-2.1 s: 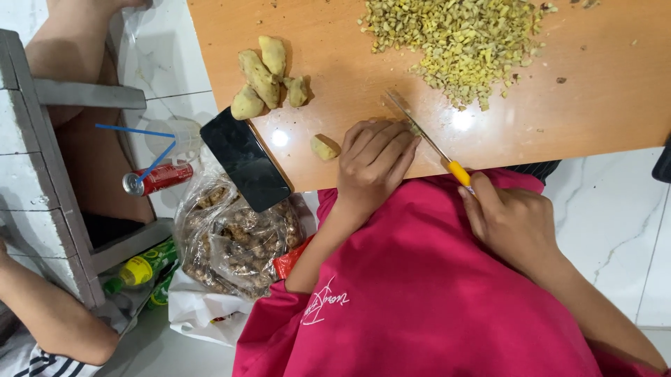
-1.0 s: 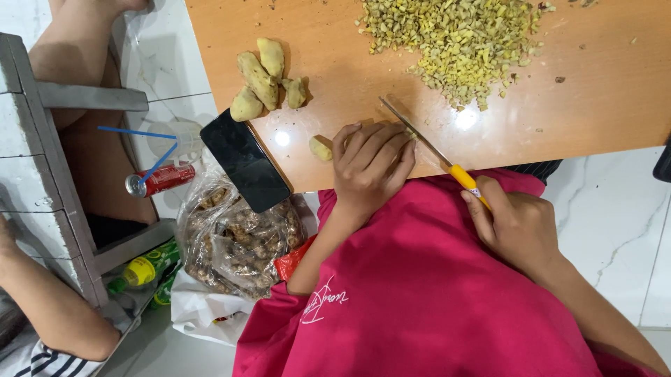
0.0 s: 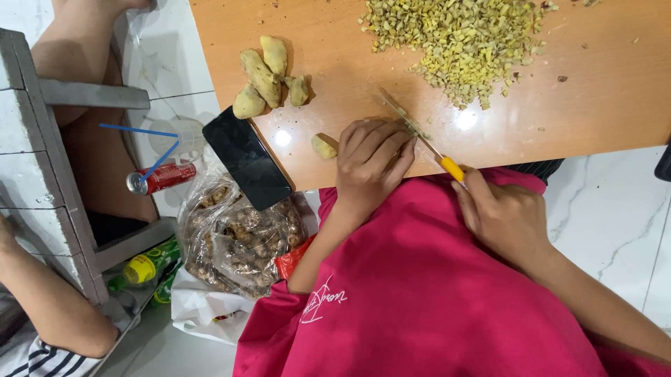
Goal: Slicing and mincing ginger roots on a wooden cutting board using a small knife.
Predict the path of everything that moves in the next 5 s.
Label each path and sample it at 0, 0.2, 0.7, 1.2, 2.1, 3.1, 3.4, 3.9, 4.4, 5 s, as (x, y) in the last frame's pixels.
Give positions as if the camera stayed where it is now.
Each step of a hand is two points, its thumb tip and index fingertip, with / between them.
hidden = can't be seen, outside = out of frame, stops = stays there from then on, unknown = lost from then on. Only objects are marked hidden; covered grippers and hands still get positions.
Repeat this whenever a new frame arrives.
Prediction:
small knife with yellow handle: (435, 152) (454, 148) (437, 155) (427, 150) (434, 151) (447, 154) (453, 154) (444, 156) stops
left hand: (412, 129)/(409, 136) (409, 137)/(406, 137) (410, 139)/(406, 136) (410, 134)/(407, 138) (414, 138)/(412, 138) (413, 140)/(412, 134) (417, 146)/(412, 137) (417, 141)/(412, 130) (416, 137)/(409, 139) (413, 143)/(406, 137)
right hand: (464, 183)/(475, 183) (479, 176)/(489, 160) (465, 184)/(479, 186) (458, 181)/(462, 174) (464, 179)/(475, 174) (474, 188)/(488, 195) (478, 188)/(490, 195) (470, 192)/(485, 191) (472, 190)/(488, 191) (474, 189)/(491, 193)

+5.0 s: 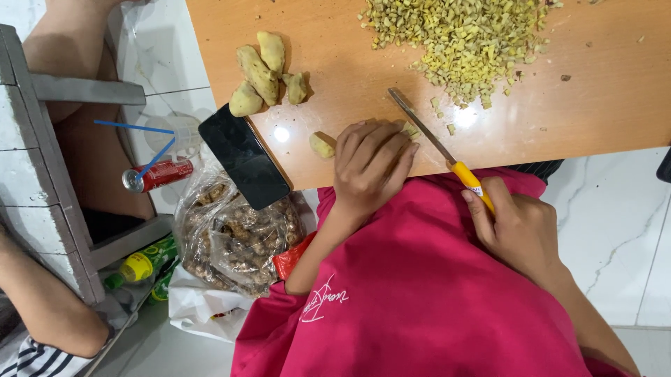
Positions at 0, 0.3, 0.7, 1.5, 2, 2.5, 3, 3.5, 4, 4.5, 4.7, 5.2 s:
small knife with yellow handle: (445, 153) (442, 154) (442, 156) (440, 157) (450, 152) (462, 146) (485, 136) (500, 137) (466, 166) (451, 175) (466, 166) (510, 140)
left hand: (412, 141)/(405, 135) (409, 139)/(408, 136) (409, 139)/(408, 136) (409, 140)/(406, 137) (407, 142)/(406, 137) (407, 142)/(409, 131) (412, 114)/(416, 89) (421, 109)/(425, 97) (405, 122)/(406, 104) (387, 146)/(389, 132) (392, 149)/(391, 141) (441, 81)/(454, 71)
right hand: (473, 188)/(490, 192) (470, 188)/(486, 189) (473, 188)/(488, 191) (471, 188)/(492, 190) (478, 182)/(493, 162) (487, 185)/(499, 172) (508, 178)/(519, 172) (516, 180)/(529, 176) (494, 200)/(506, 194) (474, 210)/(485, 203) (486, 205)/(496, 197) (523, 185)/(536, 180)

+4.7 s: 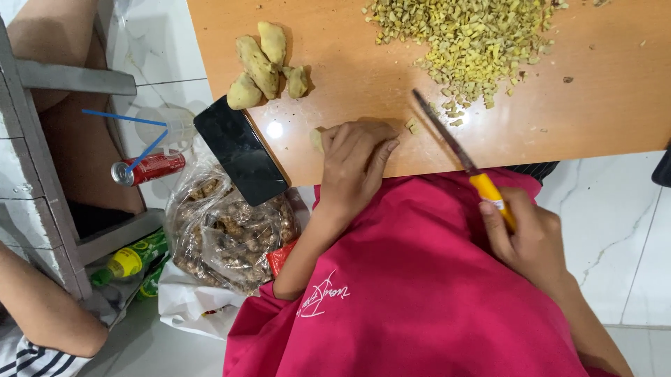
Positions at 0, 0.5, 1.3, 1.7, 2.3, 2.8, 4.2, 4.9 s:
small knife with yellow handle: (467, 163) (512, 137) (517, 138) (504, 145) (450, 166) (450, 165) (454, 150) (460, 141)
left hand: (394, 144)/(394, 135) (448, 74)/(462, 64) (449, 60)/(480, 34) (410, 85)/(417, 64) (408, 138)/(409, 131) (410, 137)/(409, 133) (405, 138)/(411, 120) (408, 137)/(411, 131)
right hand: (486, 202)/(497, 194) (524, 182)/(537, 178) (527, 182)/(538, 179) (517, 188)/(528, 182) (473, 198)/(483, 195) (473, 197)/(486, 194) (474, 189)/(489, 189) (481, 181)/(494, 165)

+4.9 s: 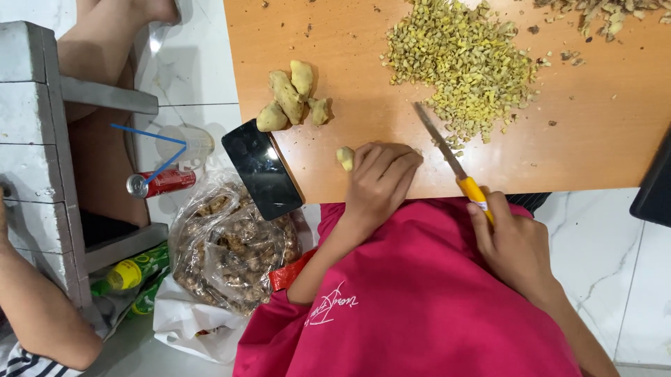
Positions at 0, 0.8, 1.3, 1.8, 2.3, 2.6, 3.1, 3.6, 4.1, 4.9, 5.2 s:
small knife with yellow handle: (458, 171) (493, 170) (525, 167) (571, 167) (568, 146) (573, 149) (442, 180) (473, 166) (524, 142) (527, 148) (537, 174)
small peeled ginger chunk: (345, 158) (345, 158) (345, 158) (350, 160) (354, 162) (362, 157) (364, 159) (386, 157) (378, 160) stops
left hand: (416, 161)/(419, 156) (355, 179)/(358, 174) (492, 169)/(478, 98) (395, 161)/(402, 141) (337, 178)/(345, 153) (357, 172)/(350, 147) (354, 168)/(364, 150) (422, 180)/(410, 153) (472, 162)/(487, 120) (453, 155)/(477, 135) (399, 159)/(400, 153)
right hand: (476, 207)/(487, 194) (510, 209)/(518, 209) (537, 214)/(525, 215) (563, 203)/(591, 190) (563, 185)/(575, 172) (535, 198)/(530, 190) (477, 205)/(443, 218) (498, 189)/(496, 222) (541, 175)/(535, 205) (544, 179)/(527, 206) (536, 207)/(530, 204)

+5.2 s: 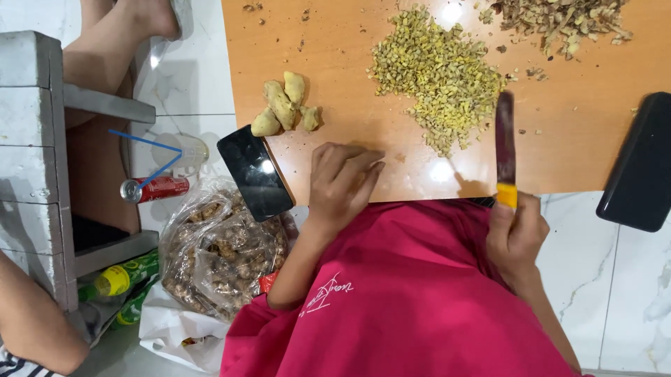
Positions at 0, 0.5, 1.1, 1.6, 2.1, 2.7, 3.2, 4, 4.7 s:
small knife with yellow handle: (506, 173) (499, 161) (461, 154) (464, 147) (435, 128) (438, 122) (431, 124) (433, 137) (428, 134)
left hand: (380, 159)/(381, 152) (364, 169)/(355, 151) (359, 167)/(359, 153) (433, 186)/(440, 162) (502, 217)/(504, 144) (506, 221)/(498, 140) (499, 222)/(491, 141) (491, 227)/(486, 153) (485, 221)/(481, 148)
right hand: (506, 203)/(503, 202) (507, 192)/(512, 189) (481, 176)/(487, 175) (487, 169)/(496, 169) (497, 178)/(503, 161) (492, 178)/(498, 160) (486, 175)/(491, 172) (477, 184)/(483, 168) (472, 187)/(485, 166)

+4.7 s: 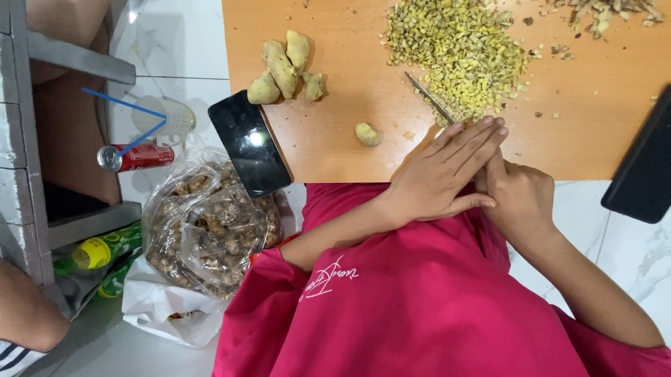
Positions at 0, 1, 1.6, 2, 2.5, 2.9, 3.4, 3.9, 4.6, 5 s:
small knife with yellow handle: (442, 112) (454, 118) (464, 113) (479, 114) (478, 113) (472, 111) (481, 112) (477, 111) stops
left hand: (497, 206)/(501, 129) (500, 223)/(511, 141) (494, 229)/(500, 144) (495, 227)/(511, 149) (496, 224)/(508, 146) (500, 217)/(506, 141) (499, 218)/(509, 144) (497, 216)/(506, 141) stops
right hand: (482, 171)/(497, 150) (495, 167)/(503, 149) (502, 159)/(508, 155) (512, 162)/(515, 164) (511, 162)/(516, 163) (508, 158)/(512, 152) (510, 161)/(516, 163) (509, 157)/(512, 163) stops

